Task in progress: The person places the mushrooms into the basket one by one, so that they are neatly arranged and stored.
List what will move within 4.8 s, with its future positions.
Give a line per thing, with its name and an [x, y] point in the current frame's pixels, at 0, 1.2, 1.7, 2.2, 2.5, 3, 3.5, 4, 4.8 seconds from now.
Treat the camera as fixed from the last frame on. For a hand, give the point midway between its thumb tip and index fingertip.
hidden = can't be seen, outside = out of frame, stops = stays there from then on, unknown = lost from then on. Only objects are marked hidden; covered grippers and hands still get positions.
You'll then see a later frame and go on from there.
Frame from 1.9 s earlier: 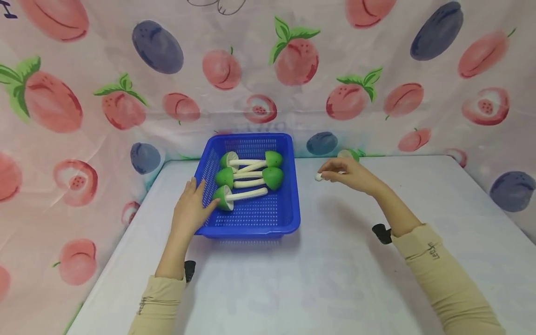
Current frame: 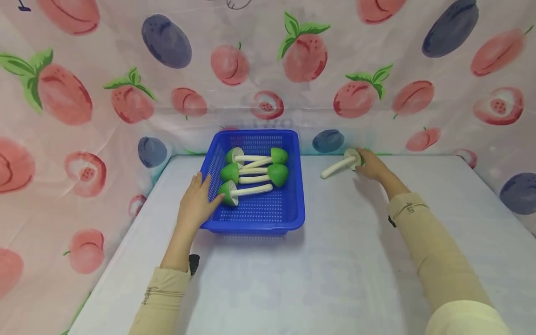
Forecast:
toy mushroom with green cap and white stem: [344, 164] [351, 174] [353, 178] [353, 179] [353, 180] [352, 182] [349, 182] [345, 181] [339, 167]
right hand: [358, 157] [366, 161] [361, 168] [361, 175] [361, 176] [360, 180] [358, 179] [355, 178] [348, 167]

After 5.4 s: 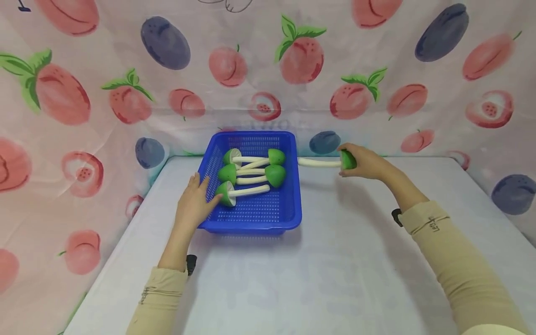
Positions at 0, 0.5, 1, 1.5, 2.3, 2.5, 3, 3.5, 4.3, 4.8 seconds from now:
toy mushroom with green cap and white stem: [330, 164] [330, 160] [323, 159] [305, 160] [267, 175] [264, 178] [259, 189] [258, 193] [256, 198] [256, 199]
right hand: [341, 163] [341, 159] [332, 158] [315, 158] [279, 169] [276, 173] [270, 184] [269, 189] [268, 195] [267, 196]

